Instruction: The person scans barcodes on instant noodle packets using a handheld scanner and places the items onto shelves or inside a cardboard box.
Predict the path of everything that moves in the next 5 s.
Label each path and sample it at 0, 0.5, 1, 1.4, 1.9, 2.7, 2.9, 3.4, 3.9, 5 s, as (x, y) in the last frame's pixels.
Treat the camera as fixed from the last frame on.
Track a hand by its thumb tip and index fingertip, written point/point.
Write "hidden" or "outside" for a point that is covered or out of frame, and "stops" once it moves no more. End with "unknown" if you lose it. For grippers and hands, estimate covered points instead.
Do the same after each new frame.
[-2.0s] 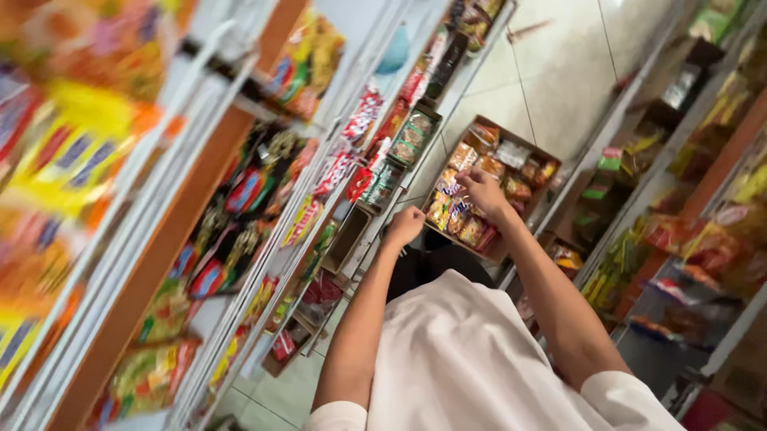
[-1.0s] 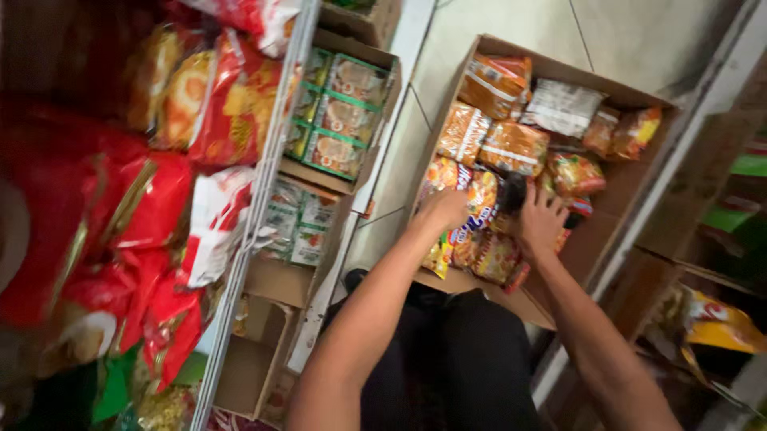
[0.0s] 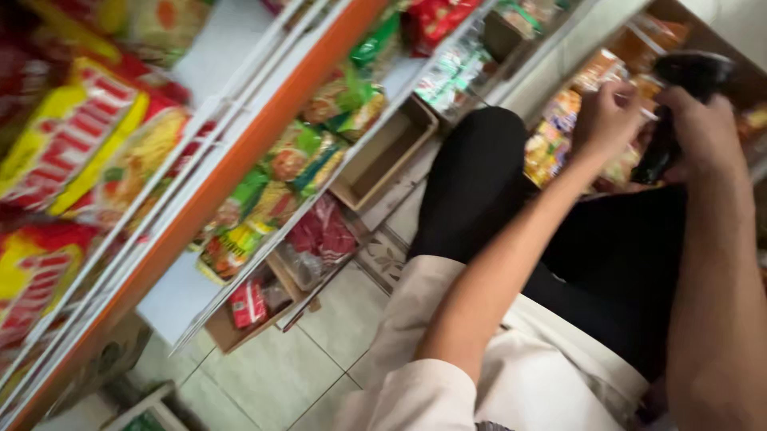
black handheld barcode scanner: (683, 96) (667, 167) (699, 166) (712, 166) (762, 185) (738, 275) (727, 252) outside outside (543, 176)
yellow Indomie noodle packet: (542, 163) (542, 163) (535, 168) (560, 165) outside (734, 173) (732, 188) outside (751, 194) (415, 261)
left hand: (631, 94)/(622, 92) (567, 136)/(564, 136) (540, 178)/(523, 160) (540, 176)/(515, 139) (614, 134)/(653, 147) (620, 129)/(655, 143) (649, 150)/(664, 157) (681, 150)/(686, 130) (593, 165)/(604, 156) (340, 256)/(348, 240)
right hand: (661, 97)/(658, 102) (642, 173)/(650, 179) (662, 181)/(670, 176) (675, 178)/(691, 173) (709, 187)/(714, 182) (683, 295)/(720, 280) (632, 247)/(665, 254) outside (720, 213)/(760, 190) (489, 215)/(487, 157)

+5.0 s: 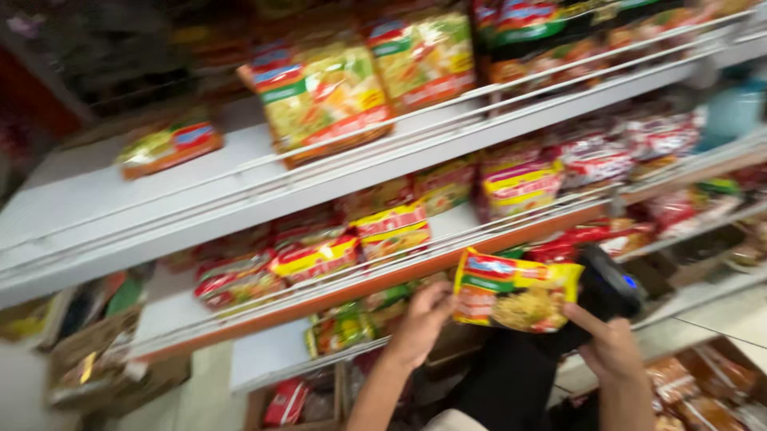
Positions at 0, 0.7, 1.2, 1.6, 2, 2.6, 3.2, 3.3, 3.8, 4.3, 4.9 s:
black handheld barcode scanner: (606, 290) outside outside outside outside (756, 410) outside outside outside (736, 401) (605, 359)
yellow Indomie noodle packet: (515, 292) outside outside outside outside hidden hidden hidden hidden hidden hidden
white Suksess noodle packet: hidden hidden hidden hidden hidden (612, 357) (631, 399) (628, 396) (647, 381) (617, 350) (532, 329)
left hand: (457, 297)/(463, 293) outside outside outside (758, 127)/outside (648, 377)/(654, 361) (630, 416)/(628, 375) (632, 416)/(629, 371) (659, 407)/(635, 359) (597, 341)/(615, 329) (517, 345)/(537, 314)
right hand: (565, 309)/(570, 275) outside outside outside (720, 207)/(735, 200) (723, 412)/(755, 410) (762, 407)/outside (763, 405)/outside (750, 401)/(766, 394) (696, 401)/(704, 396) (572, 368)/(580, 366)

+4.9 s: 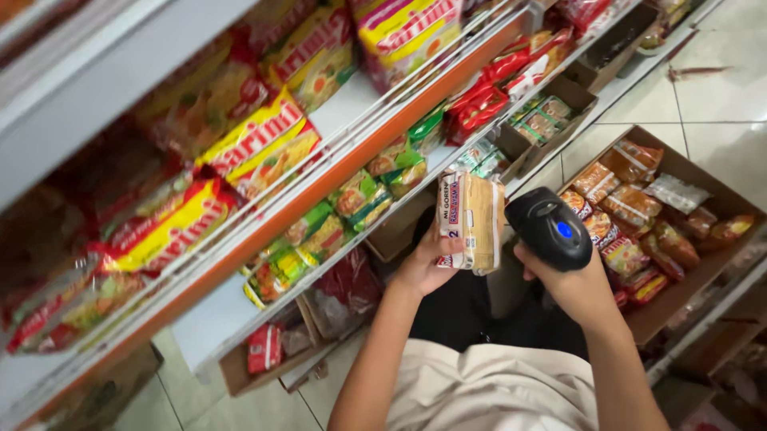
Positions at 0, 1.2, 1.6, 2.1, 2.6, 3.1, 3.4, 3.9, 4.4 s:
black handheld barcode scanner: (549, 230) (533, 194) (535, 187) (485, 194) (486, 192) (487, 189) (491, 187) (523, 251) (528, 264)
left hand: (458, 247)/(473, 203) (445, 218)/(434, 201) (435, 220)/(432, 222) (446, 223)/(440, 225) (459, 231)/(449, 220) (456, 228)/(451, 217) (469, 232)/(466, 213) (466, 240)/(468, 216) (462, 243)/(466, 219)
right hand: (517, 251)/(525, 245) (497, 212)/(509, 201) (503, 207)/(511, 193) (471, 224)/(478, 199) (471, 224)/(481, 194) (469, 221)/(482, 190) (471, 214)/(488, 187) (510, 278)/(514, 272) (514, 292)/(521, 289)

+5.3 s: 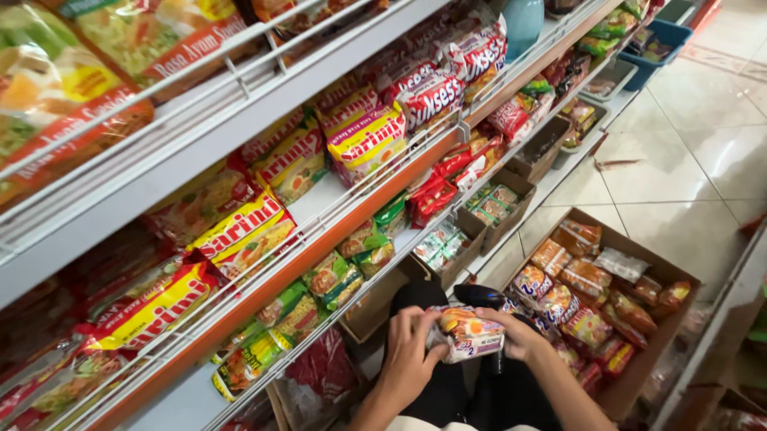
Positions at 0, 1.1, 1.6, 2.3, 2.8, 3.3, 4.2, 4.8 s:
black handheld barcode scanner: (482, 302) (484, 76) (509, 112) (641, 285) (609, 254) (655, 274) (659, 265) (646, 257)
white Suksess noodle packet: (467, 334) (433, 53) (431, 75) (448, 113) stops
orange noodle packet with white stripe: (586, 278) (586, 278) (586, 278) (586, 278) (586, 278) (554, 237) (555, 262) (522, 310)
left hand: (443, 348)/(441, 315) (438, 78)/(378, 54) (442, 88)/(397, 56) (525, 258)/(531, 250) (522, 269)/(524, 268) (560, 273)/(562, 252) (558, 300)/(576, 280) (535, 321)/(541, 315)
right hand: (480, 310)/(466, 318) (463, 71)/(465, 58) (485, 111)/(486, 103) (614, 282)/(623, 279) (587, 261)/(591, 265) (632, 279)/(637, 283) (634, 268)/(637, 269) (626, 262)/(632, 265)

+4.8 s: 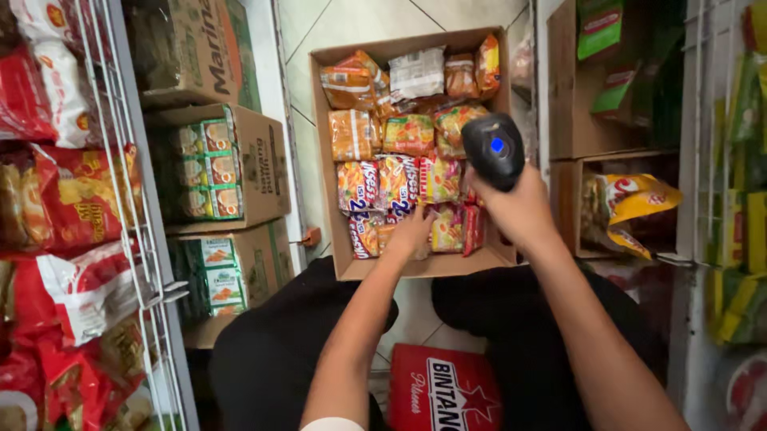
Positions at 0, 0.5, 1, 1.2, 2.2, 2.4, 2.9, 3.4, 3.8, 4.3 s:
black handheld barcode scanner: (494, 152) (475, 166) (473, 159) (474, 158) (361, 308) (337, 408) outside outside outside hidden
black and white Indomie Hype noodle packet: (416, 74) (402, 78) (399, 80) (401, 130) (250, 358) outside outside outside outside hidden
orange noodle packet with white stripe: (403, 241) (406, 257) stops
left hand: (426, 231)/(430, 216) (422, 119)/(430, 96) (397, 102)/(396, 87) (398, 132)/(380, 111) (220, 363)/(298, 293) outside/(226, 354) outside/(192, 357) outside/(125, 364) unknown
right hand: (471, 178)/(481, 171) (477, 191)/(489, 166) (473, 187)/(481, 167) (465, 185)/(477, 164) (333, 346)/(335, 309) outside/(310, 381) outside outside outside/(199, 396) unknown

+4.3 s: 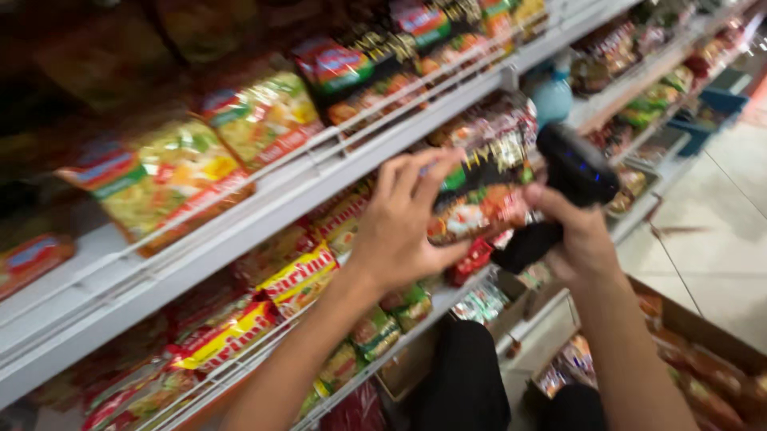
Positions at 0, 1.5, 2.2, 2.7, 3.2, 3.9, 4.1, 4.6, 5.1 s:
black handheld barcode scanner: (573, 171) (605, 252) (686, 353) (665, 366) (683, 343) (672, 361) (667, 364) (615, 425) (687, 423)
black and white Indomie Hype noodle packet: (482, 188) (341, 34) hidden hidden hidden hidden hidden hidden hidden
orange Indomie Ayam Spesial noodle packet: (572, 256) (572, 256) (572, 256) (573, 286) (616, 284) (610, 338) (603, 341) (592, 332) (632, 353)
left hand: (464, 247)/(456, 153) (556, 173)/(559, 171) (585, 342)/(577, 327) (582, 307)/(585, 301) (603, 294)/(601, 285) (601, 351)/(595, 326) (592, 347)/(589, 331) (581, 337)/(578, 324) (605, 374)/(627, 362)
right hand: (533, 192)/(535, 176) (572, 255)/(577, 257) (687, 378)/(698, 373) (674, 387)/(676, 370) (669, 358)/(675, 356) (640, 359)/(647, 360) (635, 365)/(642, 364) outside/(611, 425) (678, 416)/(661, 412)

